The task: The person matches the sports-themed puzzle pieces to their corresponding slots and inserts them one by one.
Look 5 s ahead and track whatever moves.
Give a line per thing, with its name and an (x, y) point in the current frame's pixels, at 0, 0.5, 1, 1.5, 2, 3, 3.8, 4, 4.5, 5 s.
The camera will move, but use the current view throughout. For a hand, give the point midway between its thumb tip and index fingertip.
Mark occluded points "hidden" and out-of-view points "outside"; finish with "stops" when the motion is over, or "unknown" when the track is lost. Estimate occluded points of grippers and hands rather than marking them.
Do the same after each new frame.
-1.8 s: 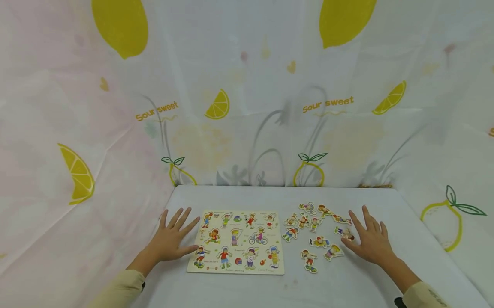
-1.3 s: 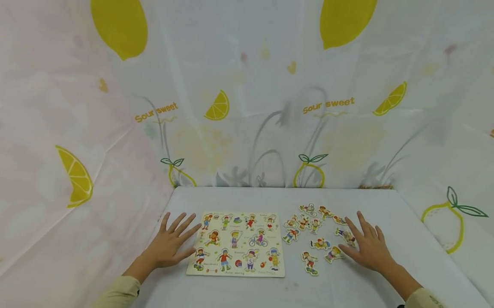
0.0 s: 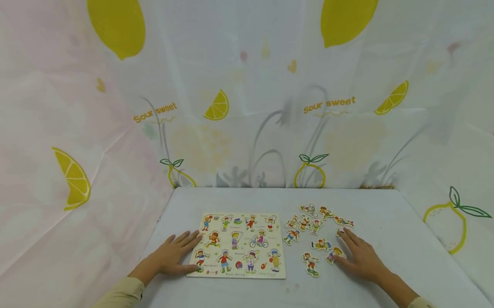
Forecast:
puzzle piece of a child in yellow top and purple trousers: (334, 255) (334, 255) (335, 254) (334, 254) (334, 255) (320, 223) (307, 214) (306, 212) (302, 208) (292, 210)
right hand: (332, 245) (329, 249) (328, 256) (327, 256) (327, 257) (316, 223) (304, 216) (303, 214) (298, 209) (287, 211)

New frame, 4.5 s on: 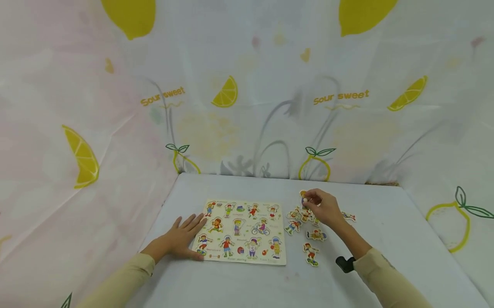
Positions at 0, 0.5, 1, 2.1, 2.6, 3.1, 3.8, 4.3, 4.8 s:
puzzle piece of a child in yellow top and purple trousers: (305, 200) (295, 202) (289, 204) (277, 208) (274, 206) (258, 209) (252, 210) stops
right hand: (301, 201) (290, 203) (283, 206) (272, 208) (269, 207) (252, 209) (247, 210) (244, 210) (242, 212)

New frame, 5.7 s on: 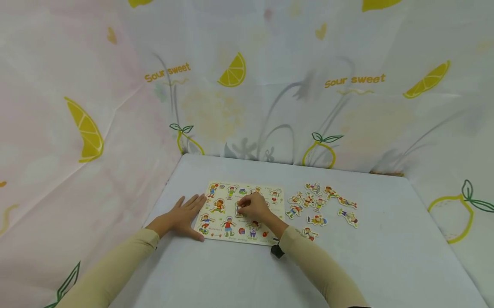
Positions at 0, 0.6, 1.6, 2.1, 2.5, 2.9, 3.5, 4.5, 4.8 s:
right hand: (233, 209) (232, 211) (231, 214) (229, 214) (229, 203) (234, 202) (246, 199) (282, 191) (297, 189)

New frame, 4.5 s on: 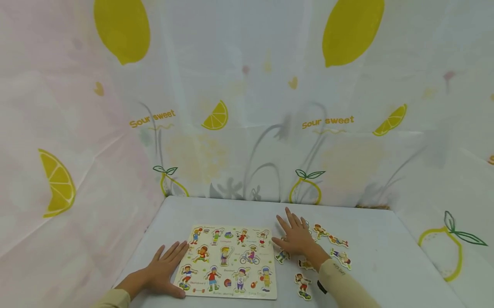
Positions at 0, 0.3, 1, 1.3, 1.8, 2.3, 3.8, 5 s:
puzzle piece of a running child in orange: (321, 231) hidden hidden hidden (320, 229) (321, 231) (305, 214) (283, 215)
right hand: (272, 229) (287, 226) (308, 229) (310, 230) (314, 231) (319, 233) (303, 215) (281, 215)

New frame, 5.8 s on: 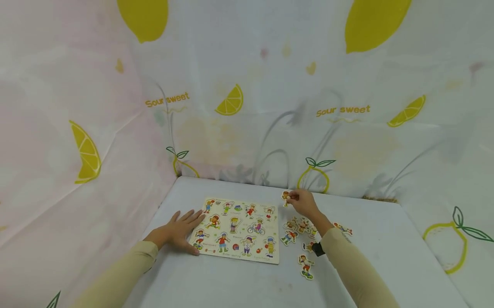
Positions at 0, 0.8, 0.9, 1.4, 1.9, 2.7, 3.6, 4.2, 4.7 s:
puzzle piece of a running child in orange: (287, 199) (269, 205) (266, 206) (245, 208) (227, 210) (216, 216) (210, 220) stops
right hand: (284, 199) (267, 205) (262, 206) (241, 209) (222, 213) (210, 220) (207, 223) stops

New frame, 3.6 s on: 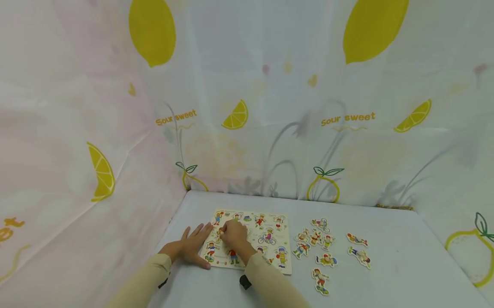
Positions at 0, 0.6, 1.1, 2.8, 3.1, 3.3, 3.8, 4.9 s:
right hand: (217, 236) (217, 237) (217, 237) (218, 232) (212, 217) (209, 220) (221, 224) (273, 225)

